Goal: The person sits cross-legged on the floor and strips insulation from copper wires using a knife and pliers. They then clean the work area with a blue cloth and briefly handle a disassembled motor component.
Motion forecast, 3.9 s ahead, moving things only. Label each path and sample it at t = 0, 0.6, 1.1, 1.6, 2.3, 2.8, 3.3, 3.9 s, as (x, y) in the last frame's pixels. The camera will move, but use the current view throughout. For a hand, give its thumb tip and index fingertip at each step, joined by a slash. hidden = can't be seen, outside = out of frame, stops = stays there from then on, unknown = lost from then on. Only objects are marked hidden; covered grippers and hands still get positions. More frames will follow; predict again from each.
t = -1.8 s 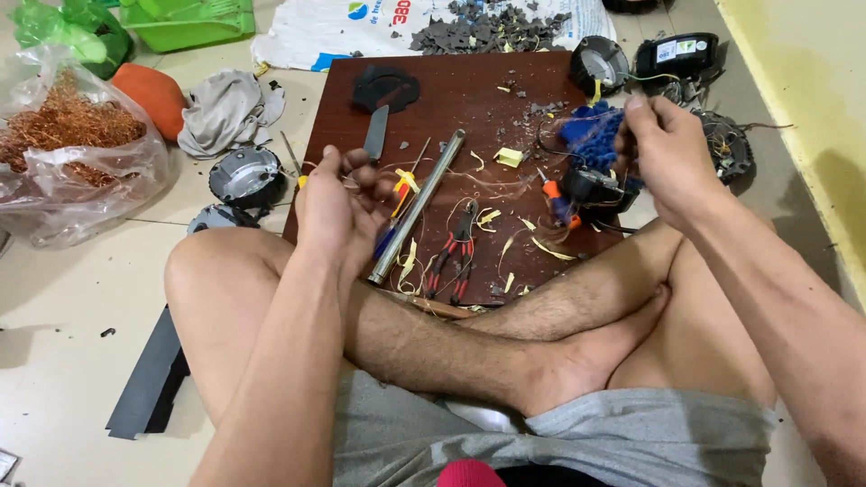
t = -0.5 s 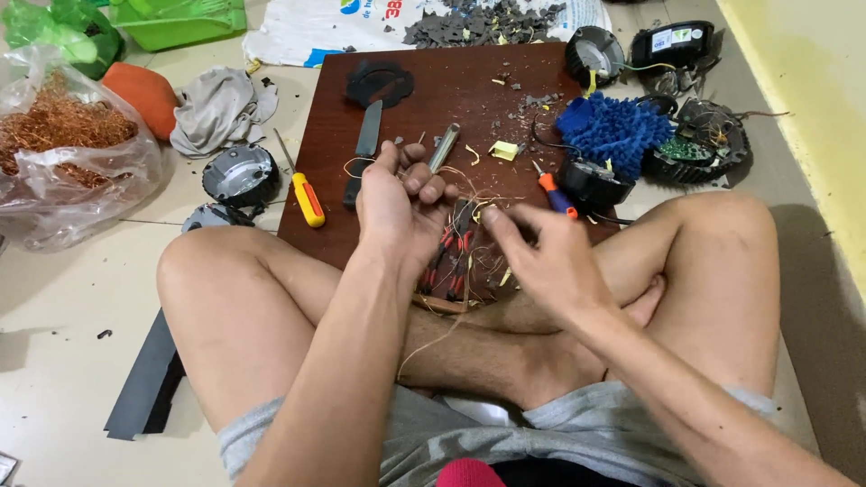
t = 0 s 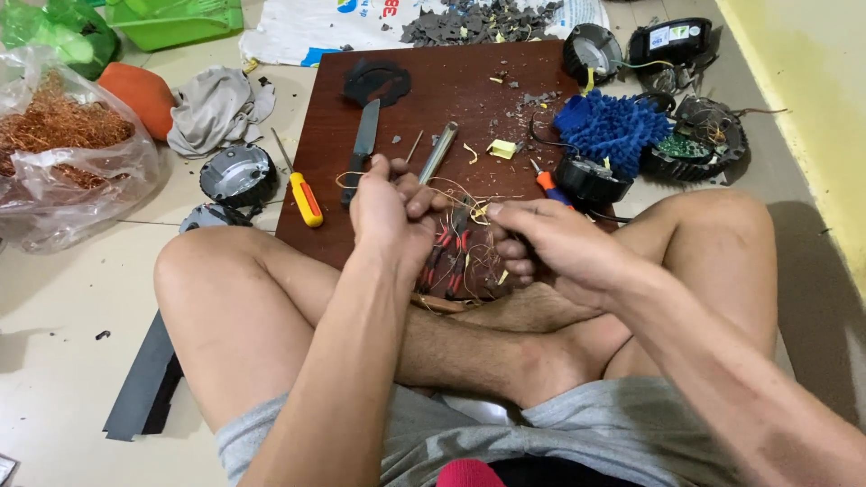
tangled copper wire bundle: (436, 210) (455, 216) (488, 219) (452, 170) (493, 208) (358, 176) (556, 187) (506, 193)
left hand: (366, 159)/(395, 163) (369, 170)/(385, 174) (458, 201)/(441, 206) (427, 130)/(432, 149) (473, 132)/(469, 167) (343, 120)/(328, 140) (392, 126)/(399, 137) (453, 123)/(463, 146)
right hand: (490, 210)/(497, 236) (591, 180)/(594, 204) (561, 211)/(553, 211) (488, 219)/(492, 230) (474, 142)/(470, 164) (509, 194)/(533, 227) (521, 128)/(520, 149) (511, 174)/(518, 178)

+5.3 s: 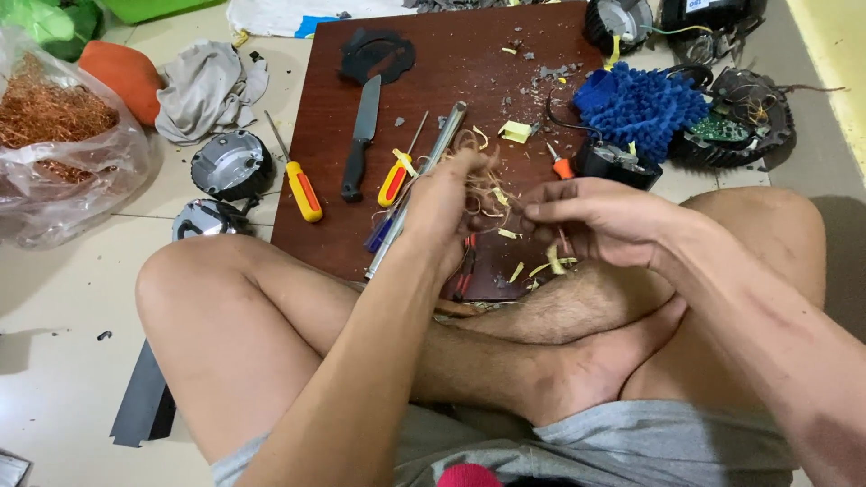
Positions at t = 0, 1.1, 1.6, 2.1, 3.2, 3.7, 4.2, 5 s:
tangled copper wire bundle: (480, 183) (465, 182) (426, 191) (413, 185) (485, 219) (571, 140) (515, 217) (319, 202)
left hand: (488, 159)/(489, 169) (444, 153)/(451, 164) (394, 165)/(404, 177) (387, 146)/(373, 154) (498, 190)/(516, 201) (454, 182)/(472, 216) (505, 132)/(544, 130) (301, 161)/(294, 180)
right hand: (524, 207)/(522, 209) (502, 217)/(493, 210) (566, 195)/(561, 202) (621, 201)/(642, 148) (423, 165)/(454, 182) (646, 106)/(634, 103) (502, 144)/(518, 146) (487, 250)/(466, 251)

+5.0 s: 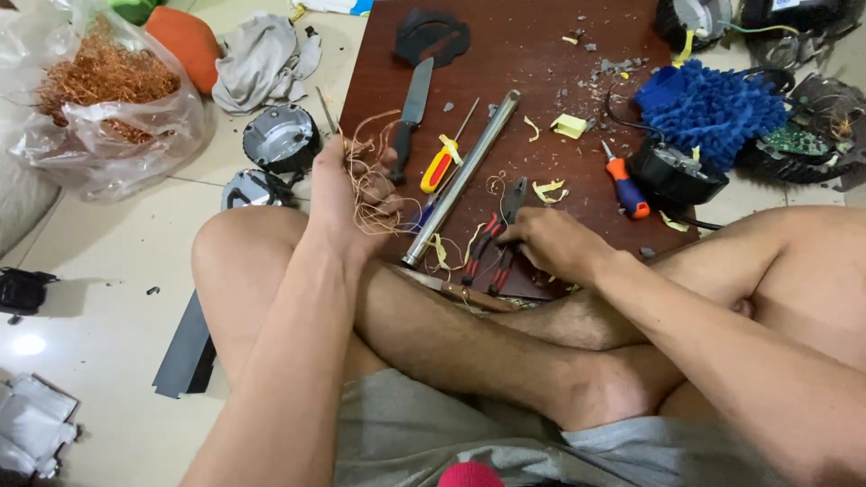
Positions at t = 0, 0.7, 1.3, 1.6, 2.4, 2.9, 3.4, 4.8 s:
tangled copper wire bundle: (372, 183) (418, 202) (601, 214) (565, 182) (504, 191) (455, 234) (308, 142) (258, 132)
blue microfiber cloth mitt: (710, 112) (710, 112) (710, 112) (710, 112) (710, 112) (710, 112) (710, 112) (685, 104)
yellow and red screwdriver: (437, 168) (437, 168) (437, 168) (437, 168) (437, 168) (437, 168) (439, 178) (399, 148)
left hand: (359, 140)/(350, 158) (399, 154)/(412, 157) (617, 160)/(621, 183) (540, 54)/(550, 65) (429, 166)/(503, 187) (478, 158)/(467, 193) (317, 125)/(310, 123) (408, 178)/(384, 167)
right hand: (528, 245)/(505, 244) (690, 12)/(683, 19) unknown

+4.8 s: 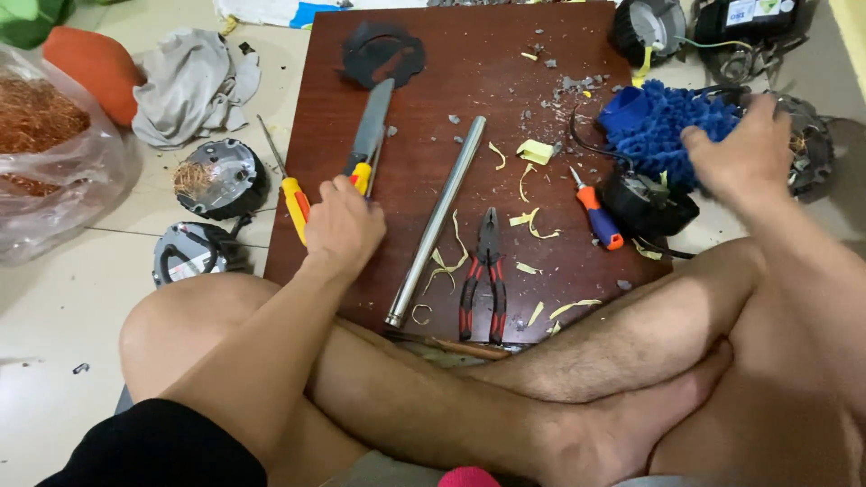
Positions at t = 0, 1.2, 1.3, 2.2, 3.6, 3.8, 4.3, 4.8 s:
blue microfiber cloth mitt: (666, 129) (585, 297) (579, 292) (499, 196) (449, 233) (447, 222) (590, 216) (617, 224)
red and black pliers: (484, 273) (484, 273) (487, 261) (255, 223) (335, 258) (346, 259) stops
orange and blue screwdriver: (597, 215) (597, 215) (597, 215) (597, 215) (597, 215) (613, 182) (615, 155) (691, 94)
round black motor component with white parts: (647, 202) (647, 202) (647, 202) (647, 202) (647, 202) (669, 175) (682, 165) (695, 165)
yellow and red screwdriver: (360, 180) (342, 206) stops
left hand: (373, 210)/(344, 198) (493, 268)/(452, 247) (504, 289)/(462, 256) (234, 194)/(265, 206) (410, 226)/(378, 194) (489, 277)/(475, 233) (576, 244)/(600, 237) (596, 263)/(628, 250)
right hand: (686, 140)/(738, 106) (578, 330)/(570, 263) (575, 307)/(559, 252) (509, 221)/(502, 179) (594, 228)/(608, 188) (644, 201)/(644, 174) (630, 181)/(646, 168) (678, 133)/(690, 137)

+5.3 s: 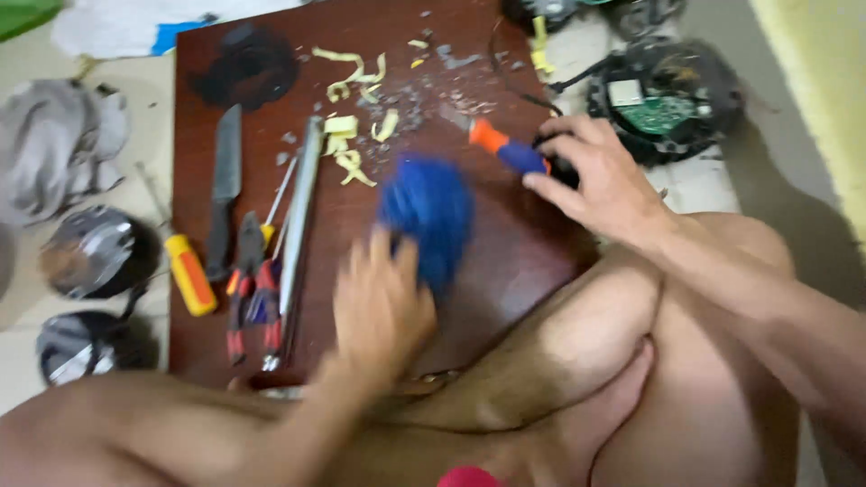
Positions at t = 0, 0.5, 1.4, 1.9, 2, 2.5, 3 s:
blue microfiber cloth mitt: (425, 221) (317, 61) (259, 245) stops
orange and blue screwdriver: (507, 147) (454, 251) (456, 316) (412, 363) (414, 365) (423, 341) (511, 267)
round black motor component with white parts: (568, 160) (548, 186) (543, 238) (461, 336) (459, 346) (435, 371) (549, 214)
left hand: (413, 280)/(408, 238) (319, 67)/(305, 74) (459, 346)/(440, 321) (415, 382)/(392, 355) (416, 388)/(400, 350) (420, 359)/(420, 330) (402, 297)/(385, 264)
right hand: (529, 183)/(541, 159) (487, 253)/(493, 226) (556, 196)/(576, 155) (477, 213)/(522, 201) (479, 206)/(524, 195) (473, 212)/(493, 214) (620, 131)/(605, 152)

